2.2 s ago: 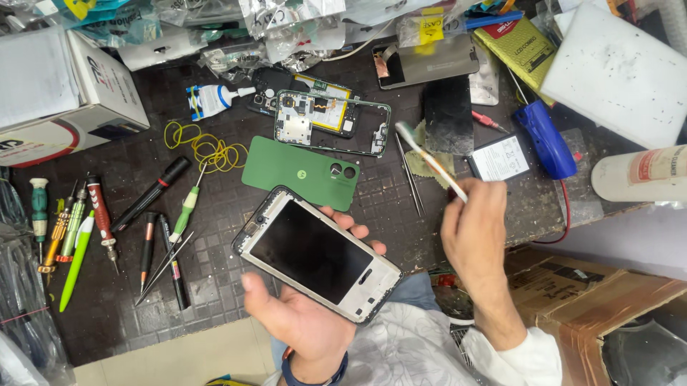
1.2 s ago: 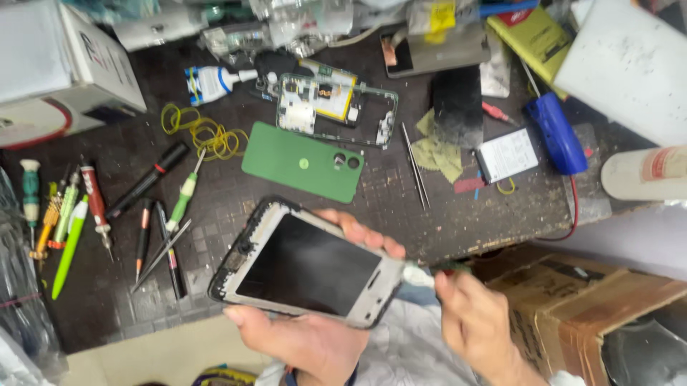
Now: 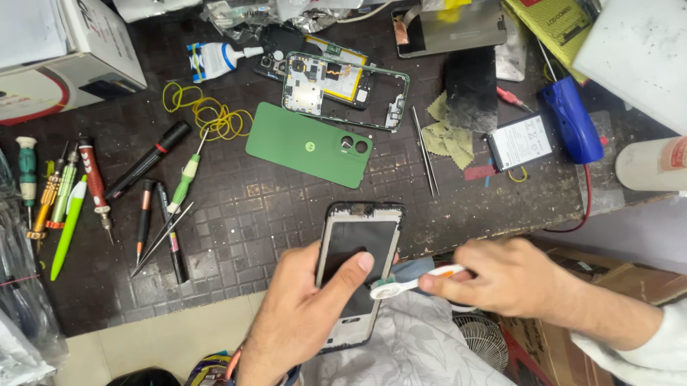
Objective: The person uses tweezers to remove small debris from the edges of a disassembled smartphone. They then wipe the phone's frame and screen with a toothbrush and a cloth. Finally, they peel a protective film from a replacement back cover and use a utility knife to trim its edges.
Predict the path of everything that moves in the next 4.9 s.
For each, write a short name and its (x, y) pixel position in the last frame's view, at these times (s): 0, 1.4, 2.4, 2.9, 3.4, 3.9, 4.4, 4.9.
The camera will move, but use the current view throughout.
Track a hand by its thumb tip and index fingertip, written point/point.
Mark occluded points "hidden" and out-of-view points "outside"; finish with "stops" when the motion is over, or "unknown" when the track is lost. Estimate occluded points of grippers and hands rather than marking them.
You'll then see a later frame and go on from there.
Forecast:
phone chassis with black panel: (356, 273) (324, 254) (333, 254) (334, 261) (322, 278) (410, 299) (434, 305) (345, 273)
orange and white toothbrush: (440, 274) (451, 310) (436, 302) (437, 298) (480, 288) (531, 229) (469, 268) (479, 329)
left hand: (367, 258)/(376, 261) (326, 245)/(342, 215) (335, 246)/(347, 218) (337, 257)/(345, 224) (298, 283)/(320, 236) (383, 296)/(384, 258) (439, 342)/(455, 295) (242, 266)/(361, 210)
right hand: (457, 272)/(426, 275) (451, 321)/(444, 291) (440, 317)/(418, 283) (439, 318)/(421, 284) (482, 316)/(463, 279) (514, 255)/(495, 246) (478, 281)/(460, 264) (473, 336)/(495, 310)

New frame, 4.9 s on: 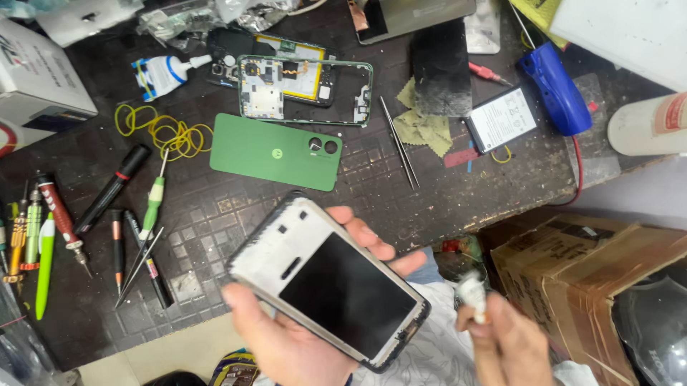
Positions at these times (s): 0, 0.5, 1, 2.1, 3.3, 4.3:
phone chassis with black panel: (327, 281) (352, 277) (345, 282) (323, 281) (383, 298) (354, 295)
orange and white toothbrush: (478, 314) (446, 287) (441, 299) (485, 337) (453, 279) (429, 298)
left hand: (219, 288)/(338, 213) (262, 308)/(365, 216) (263, 303)/(361, 224) (212, 297)/(334, 211) (337, 322)/(401, 253) (296, 295)/(357, 242)
right hand: (473, 321)/(491, 295) (452, 305)/(430, 275) (454, 323)/(426, 284) (474, 326)/(483, 314) (454, 288)/(445, 260) (440, 307)/(421, 275)

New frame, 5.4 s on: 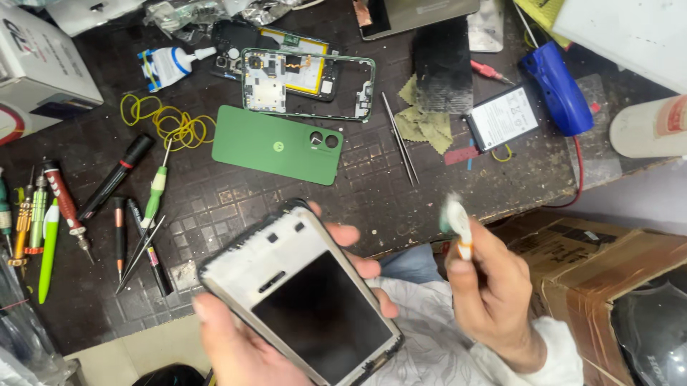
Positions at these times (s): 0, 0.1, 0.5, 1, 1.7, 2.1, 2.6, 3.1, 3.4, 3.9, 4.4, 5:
phone chassis with black panel: (303, 297) (286, 294) (298, 281) (309, 275) (343, 263) (358, 259) (397, 314) (399, 318) (385, 317) (375, 311) (382, 322) (409, 332)
orange and white toothbrush: (465, 249) (454, 265) (433, 310) (444, 312) (468, 297) (481, 278) (471, 305) (465, 309) (468, 219) (397, 183) stops
left hand: (189, 298)/(311, 215) (163, 298)/(291, 210) (172, 278)/(291, 188) (191, 275)/(309, 185) (232, 301)/(402, 222) (256, 296)/(359, 203) (359, 331)/(412, 257) (394, 329)/(424, 269) (383, 327)/(401, 239) (373, 311)/(377, 235) (378, 307)/(384, 242) (418, 348)/(418, 277)
right hand: (454, 253)/(457, 215) (448, 274)/(447, 241) (433, 329)/(422, 310) (439, 331)/(428, 315) (461, 314)/(443, 274) (465, 307)/(455, 279) (441, 257)/(463, 261) (440, 266)/(462, 262) (445, 209)/(461, 189) (406, 198)/(413, 180) (424, 191)/(435, 165) (418, 310)/(439, 296)

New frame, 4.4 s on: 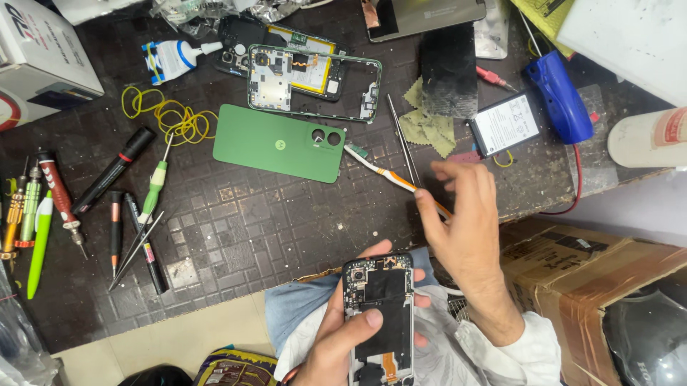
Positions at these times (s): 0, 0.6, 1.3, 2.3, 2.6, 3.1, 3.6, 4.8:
phone chassis with black panel: (380, 325) (408, 335) (406, 338) (410, 329) (406, 327) (399, 320) (344, 259) (354, 219)
left hand: (377, 309)/(383, 245) (417, 351)/(417, 280) (430, 358)/(415, 279) (431, 350)/(425, 268) (417, 343)/(416, 282) (404, 354)/(399, 300) (366, 295)/(315, 222) (359, 247)/(341, 188)
right hand: (424, 194)/(436, 169) (416, 313)/(439, 299) (414, 316)/(434, 298) (428, 295)/(447, 276) (427, 284)/(424, 260) (426, 281)/(426, 266) (431, 252)/(430, 241) (476, 156)/(482, 147)

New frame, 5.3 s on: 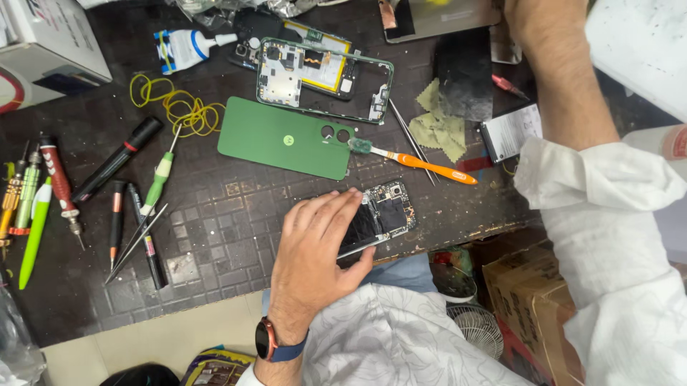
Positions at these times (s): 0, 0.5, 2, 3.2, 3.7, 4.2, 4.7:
phone chassis with black panel: (363, 223) (362, 225) (350, 226) (346, 233) stops
blue utility knife: hidden hidden (503, 255) (478, 257) (483, 247) (499, 203) (499, 201)
left hand: (368, 248)/(354, 194) (369, 254)/(356, 197) (396, 245)/(389, 207) (396, 235)/(392, 209) (395, 236)/(393, 209) (392, 241)/(408, 215) (405, 252)/(387, 200)

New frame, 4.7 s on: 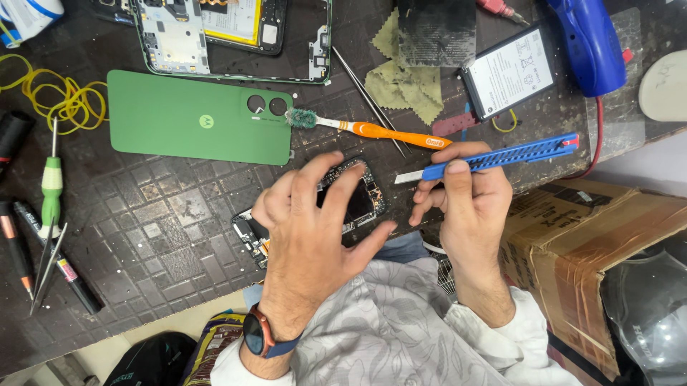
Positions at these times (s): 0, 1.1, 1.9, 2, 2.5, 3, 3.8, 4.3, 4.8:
phone chassis with black panel: (311, 212) (330, 316) (354, 339) (356, 336) (316, 319) (299, 281) (330, 322) (279, 234) (220, 292)
orange and white toothbrush: (370, 131) (370, 131) (370, 131) (370, 131) (370, 131) (381, 140) (383, 237) (435, 204) (434, 325)
blue utility knife: (492, 159) (555, 299) (556, 245) (501, 214) (395, 181) (477, 116) stops
left hand: (384, 227)/(357, 173) (283, 299)/(358, 219) (283, 289)/(403, 244) (291, 286)/(399, 236) (276, 291)/(326, 221) (300, 247)/(308, 215) (346, 289)/(362, 257) (137, 310)/(243, 173) (198, 368)/(317, 191)
right hand: (458, 160)/(442, 159) (555, 306)/(505, 276) (553, 273)/(489, 280) (495, 242)/(458, 260) (398, 203)/(414, 178) (401, 143)/(406, 116) (367, 245)/(365, 238) (398, 209)/(384, 228) (420, 288)/(461, 279)

